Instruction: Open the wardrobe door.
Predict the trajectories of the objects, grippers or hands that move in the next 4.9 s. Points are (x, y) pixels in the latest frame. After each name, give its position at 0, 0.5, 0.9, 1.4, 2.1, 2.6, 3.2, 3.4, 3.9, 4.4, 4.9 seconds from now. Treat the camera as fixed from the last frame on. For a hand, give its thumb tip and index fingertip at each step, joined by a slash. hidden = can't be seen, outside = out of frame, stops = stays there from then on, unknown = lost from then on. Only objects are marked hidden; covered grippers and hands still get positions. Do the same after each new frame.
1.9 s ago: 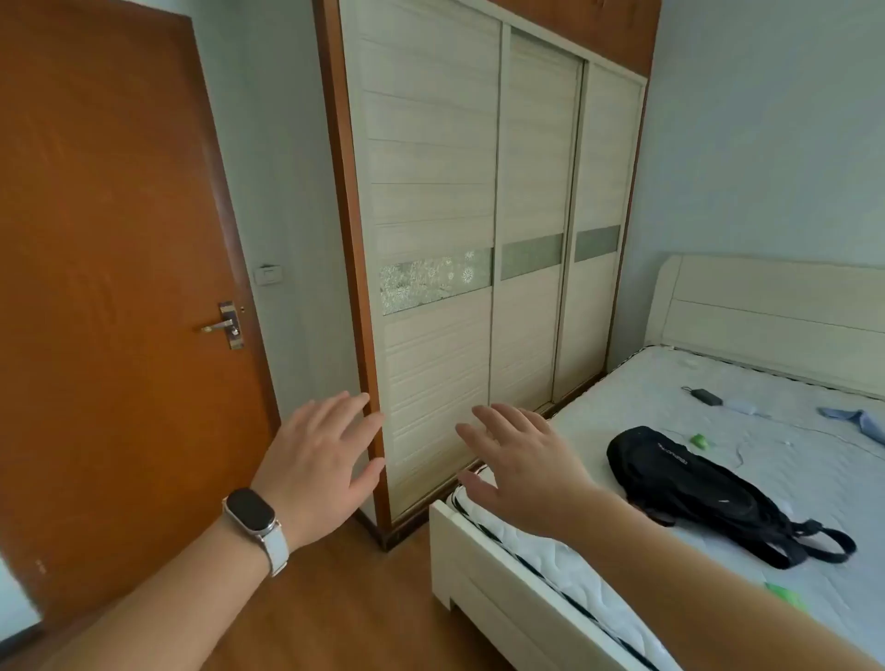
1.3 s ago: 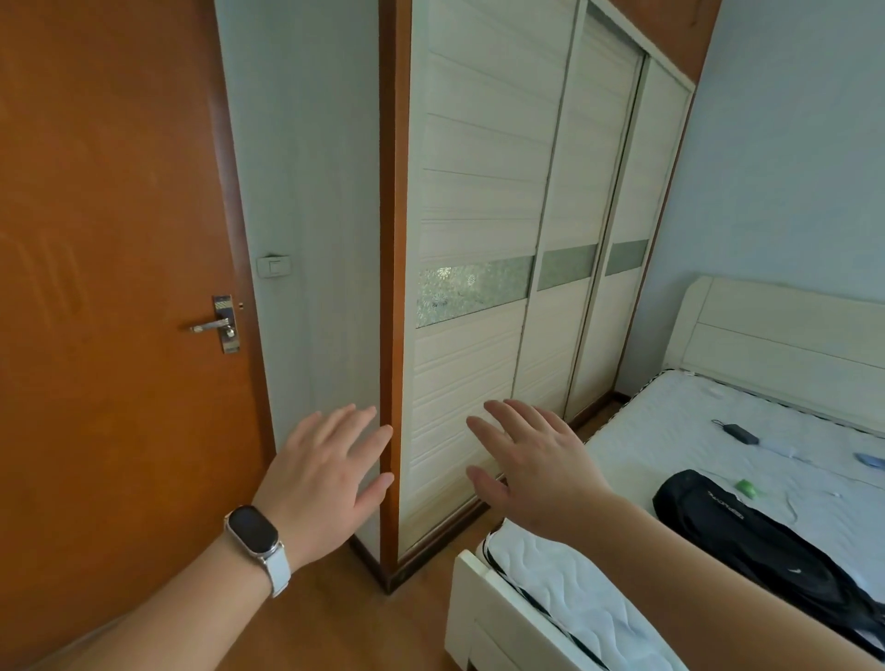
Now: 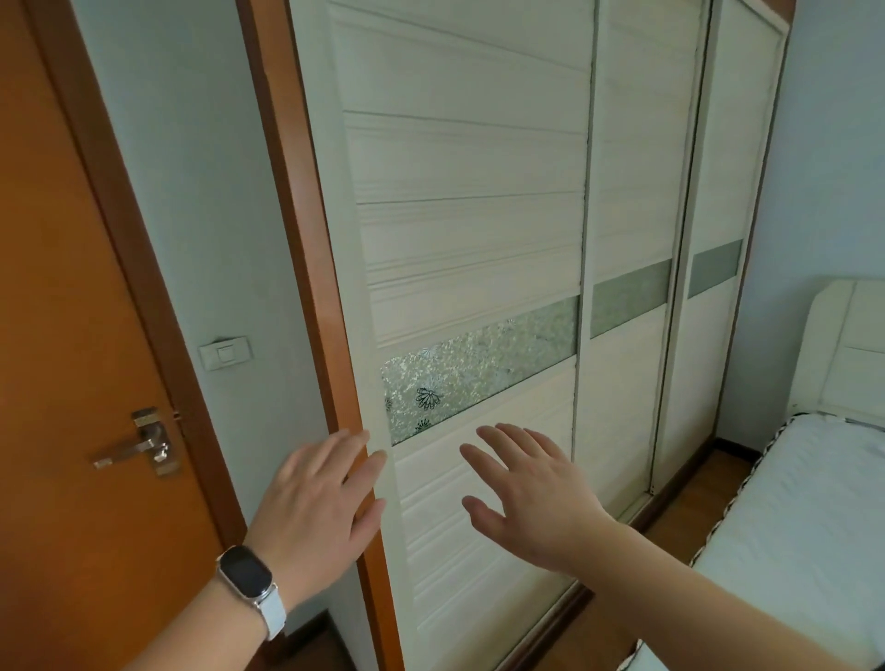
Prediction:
cream sliding wardrobe door: (484, 343) (484, 343) (484, 343) (477, 328) (489, 326) (512, 315) (548, 299) (554, 295) (566, 290) (575, 282) (606, 271)
left hand: (377, 506)/(369, 471) (383, 406)/(384, 386) (391, 355)/(394, 337) (394, 342)/(388, 324) (416, 339)/(416, 314) (452, 326)/(451, 308) (496, 315)/(495, 301) (506, 313)/(504, 299) (527, 304)/(524, 296) (541, 300)/(539, 293) (571, 290)/(567, 282)
right hand: (470, 499)/(474, 453) (434, 419)/(438, 385) (412, 365)/(421, 335) (402, 344)/(410, 312) (432, 334)/(438, 303) (465, 322)/(470, 295) (511, 309)/(515, 284) (518, 307)/(522, 282) (528, 300)/(534, 277) (543, 295)/(547, 276) (573, 286)/(576, 269)

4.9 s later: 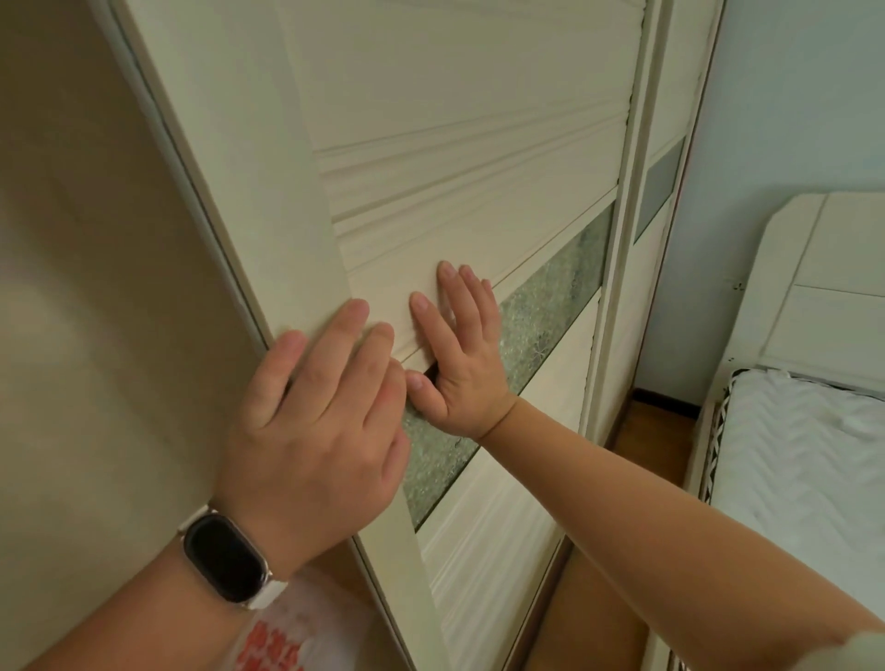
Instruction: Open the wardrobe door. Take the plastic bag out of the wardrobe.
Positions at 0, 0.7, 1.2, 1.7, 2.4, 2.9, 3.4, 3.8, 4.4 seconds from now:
cream sliding wardrobe door: (505, 291) (519, 274) (478, 589) stops
white plastic bag with red print: (297, 636) (297, 636) (297, 636) (297, 636) (297, 636) (297, 636) (291, 654) (298, 653) outside
left hand: (387, 393)/(373, 355) (444, 361)/(435, 329) (290, 556)/(289, 490) outside outside outside outside outside outside
right hand: (403, 351)/(409, 280) (447, 318)/(456, 262) (355, 528)/(347, 454) outside/(154, 658) outside outside outside outside outside

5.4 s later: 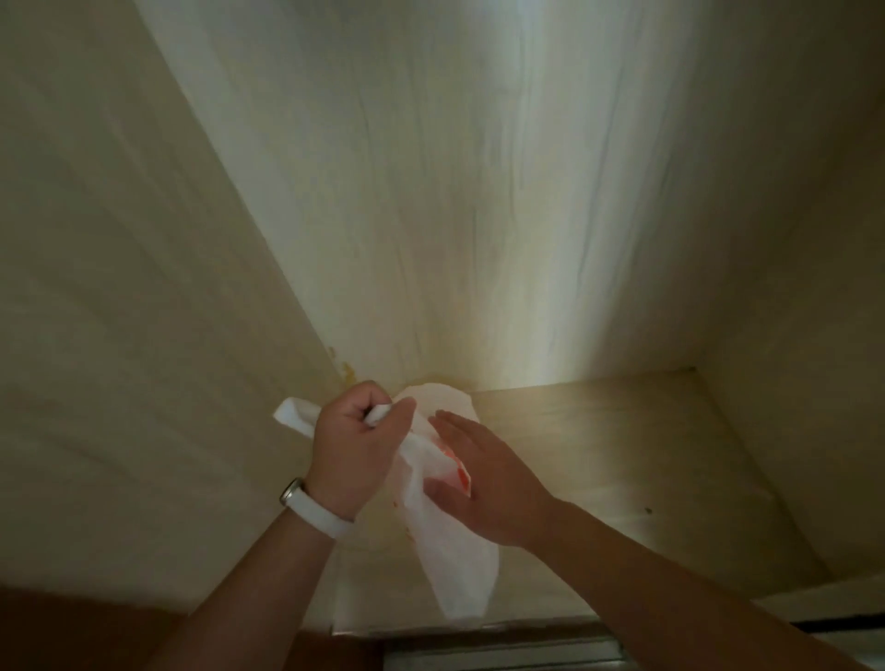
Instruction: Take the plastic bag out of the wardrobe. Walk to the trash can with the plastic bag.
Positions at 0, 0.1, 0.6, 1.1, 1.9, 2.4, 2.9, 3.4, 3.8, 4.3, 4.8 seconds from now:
white plastic bag with red print: (440, 484) (436, 493) (468, 560) outside hidden hidden hidden hidden hidden hidden hidden
left hand: (412, 401)/(381, 429) (408, 401)/(380, 434) (385, 531)/(368, 582) outside unknown
right hand: (422, 479)/(432, 413) (426, 482)/(429, 417) (437, 593)/(408, 511) outside unknown

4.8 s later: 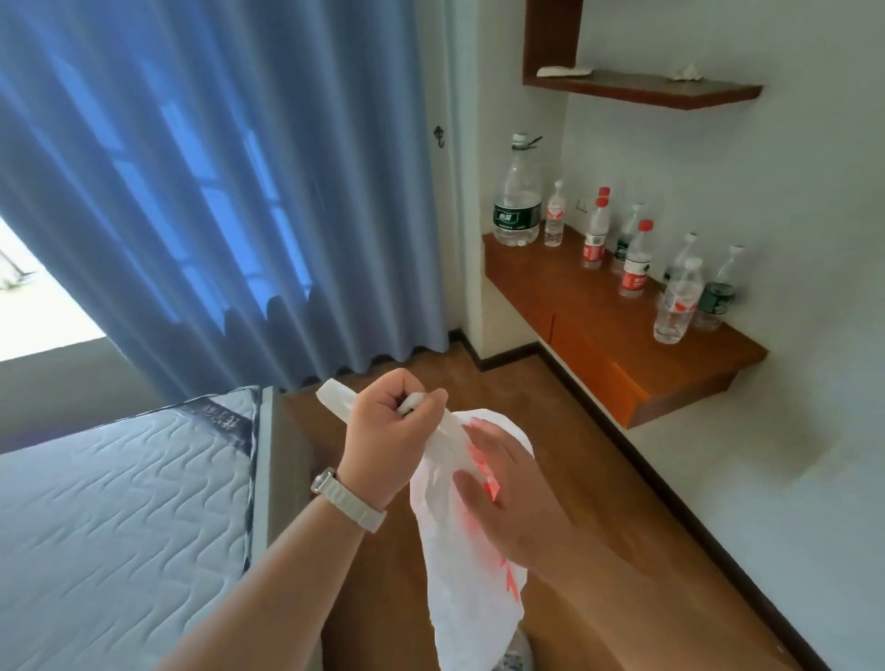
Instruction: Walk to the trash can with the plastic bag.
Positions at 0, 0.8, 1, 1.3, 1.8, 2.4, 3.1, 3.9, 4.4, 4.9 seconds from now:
white plastic bag with red print: (465, 526) (378, 292) (352, 269) (312, 235) (279, 229) (243, 209) (154, 225) (42, 258) outside outside
left hand: (438, 389)/(424, 415) (332, 241)/(317, 251) (314, 226)/(300, 232) (283, 205)/(274, 209) (250, 195)/(242, 199) (205, 179)/(203, 190) (104, 197)/(107, 207) outside outside outside
right hand: (447, 470)/(456, 423) (350, 286)/(350, 274) (331, 259)/(336, 254) (298, 234)/(301, 227) (269, 231)/(267, 222) (232, 220)/(222, 216) (138, 233)/(125, 231) (28, 258)/(8, 271) outside outside

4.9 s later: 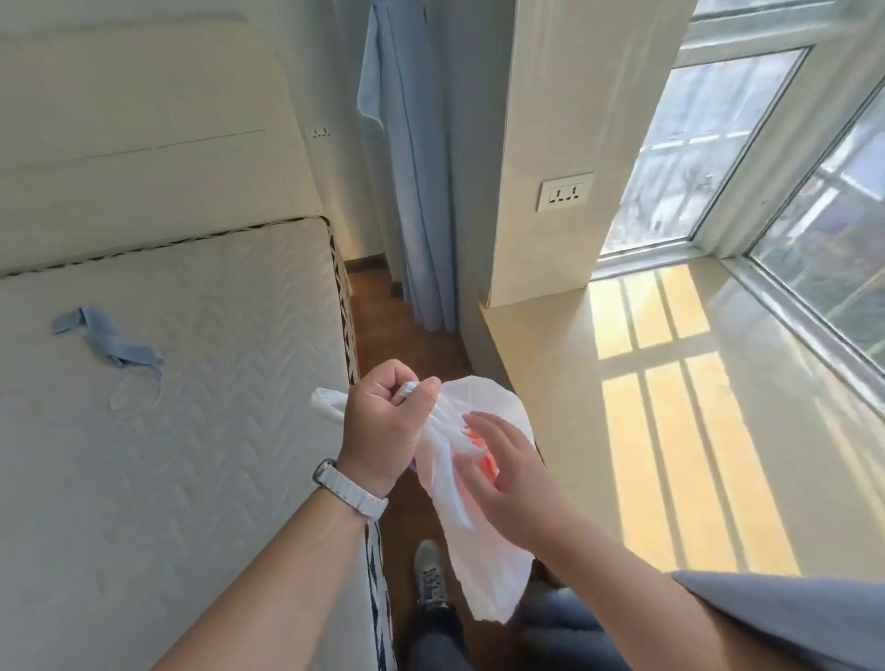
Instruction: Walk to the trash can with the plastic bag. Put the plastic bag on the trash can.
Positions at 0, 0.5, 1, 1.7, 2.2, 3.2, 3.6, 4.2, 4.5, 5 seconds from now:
white plastic bag with red print: (470, 484) (416, 348) (427, 377) (432, 417) (440, 416) (427, 426) (420, 439) (424, 445) (429, 443) (439, 441)
left hand: (436, 377)/(421, 403) (406, 294)/(391, 303) (422, 347)/(412, 355) (429, 376)/(424, 382) (430, 413)/(422, 418) (423, 419)/(416, 405) (419, 438)/(412, 421) (416, 443)/(418, 444) (431, 434)/(434, 436) (434, 438)/(424, 410)
right hand: (453, 454)/(457, 416) (421, 360)/(429, 343) (426, 385)/(430, 380) (438, 393)/(438, 388) (440, 433)/(439, 434) (440, 414)/(444, 394) (438, 442)/(438, 427) (438, 450)/(438, 441) (435, 447)/(436, 434) (467, 425)/(470, 431)

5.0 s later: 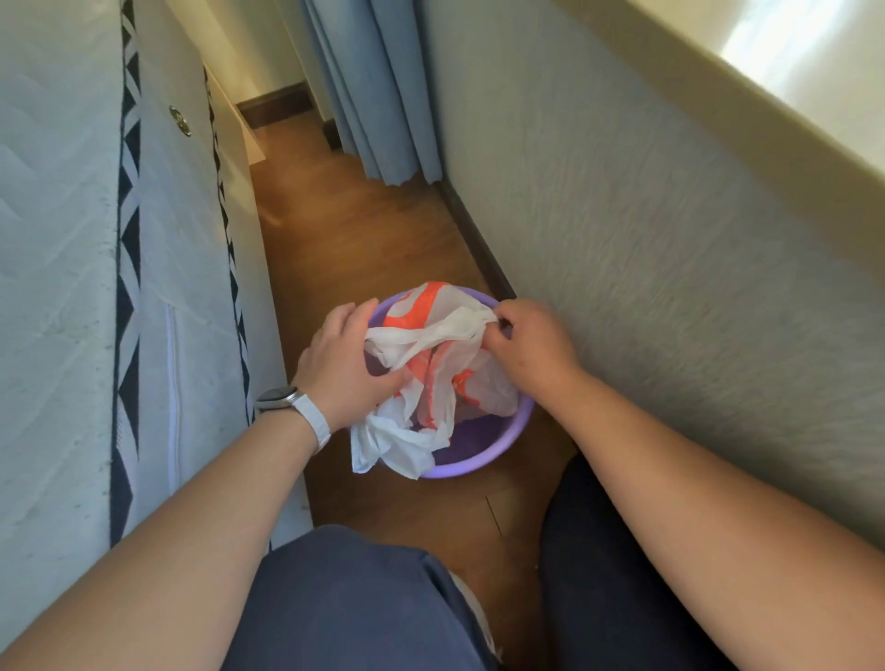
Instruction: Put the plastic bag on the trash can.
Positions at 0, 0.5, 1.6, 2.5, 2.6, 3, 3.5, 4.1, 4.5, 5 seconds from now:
white plastic bag with red print: (426, 374) (417, 390) (435, 365) (417, 346) (419, 346) (428, 361) (438, 360) (442, 376) (426, 313) (422, 326)
purple plastic trash can: (445, 387) (445, 387) (445, 387) (445, 387) (445, 387) (445, 387) (445, 387) (445, 387) (433, 337) (425, 333)
left hand: (411, 368)/(376, 301) (404, 331)/(404, 350) (363, 345)/(371, 346) (383, 362)/(363, 322) (387, 357)/(360, 316) (375, 357)/(366, 338) (415, 378)/(409, 363) (425, 495)/(414, 453) (376, 379)/(369, 384) (376, 416)/(372, 425)
right hand: (492, 326)/(502, 340) (446, 349)/(442, 305) (521, 281)/(524, 265) (439, 317)/(431, 283) (446, 320)/(443, 281) (465, 329)/(467, 300) (494, 337)/(491, 307) (523, 393)/(527, 383) (502, 349)/(511, 349) (501, 397)/(507, 401)

